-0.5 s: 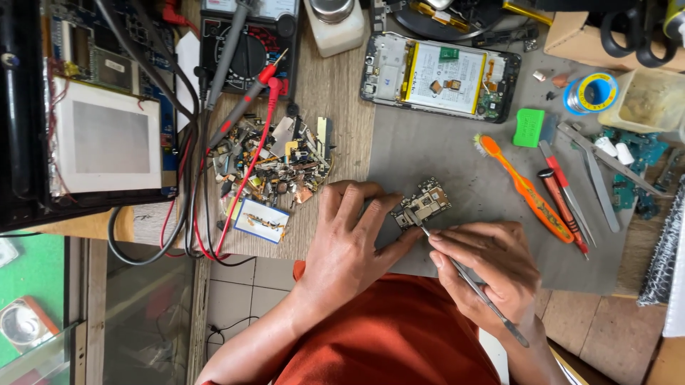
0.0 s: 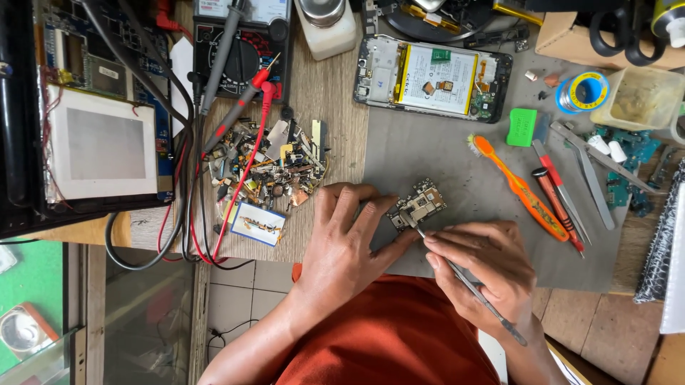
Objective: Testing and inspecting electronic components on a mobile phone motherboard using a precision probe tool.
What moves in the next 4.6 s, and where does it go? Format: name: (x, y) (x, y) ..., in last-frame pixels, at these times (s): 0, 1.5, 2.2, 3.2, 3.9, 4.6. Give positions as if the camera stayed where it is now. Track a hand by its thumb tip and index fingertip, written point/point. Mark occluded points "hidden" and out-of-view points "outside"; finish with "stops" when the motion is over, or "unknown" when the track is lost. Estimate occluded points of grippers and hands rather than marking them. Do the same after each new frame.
small phone motherboard: (416, 205) (418, 208) (418, 229) (436, 240) (421, 215) (415, 211)
thin metal probe tool: (471, 287) (511, 267) (500, 256) (517, 267) (502, 257) (491, 293)
left hand: (419, 228)/(393, 198) (423, 226)/(405, 201) (413, 239)/(409, 218) (419, 254)/(417, 237) (425, 233)/(422, 204) (431, 226)/(412, 189)
right hand: (429, 248)/(425, 241) (493, 244)/(485, 224) (446, 230)/(456, 226) (456, 243)/(472, 241) (475, 225)/(469, 210) (468, 263)/(469, 249)

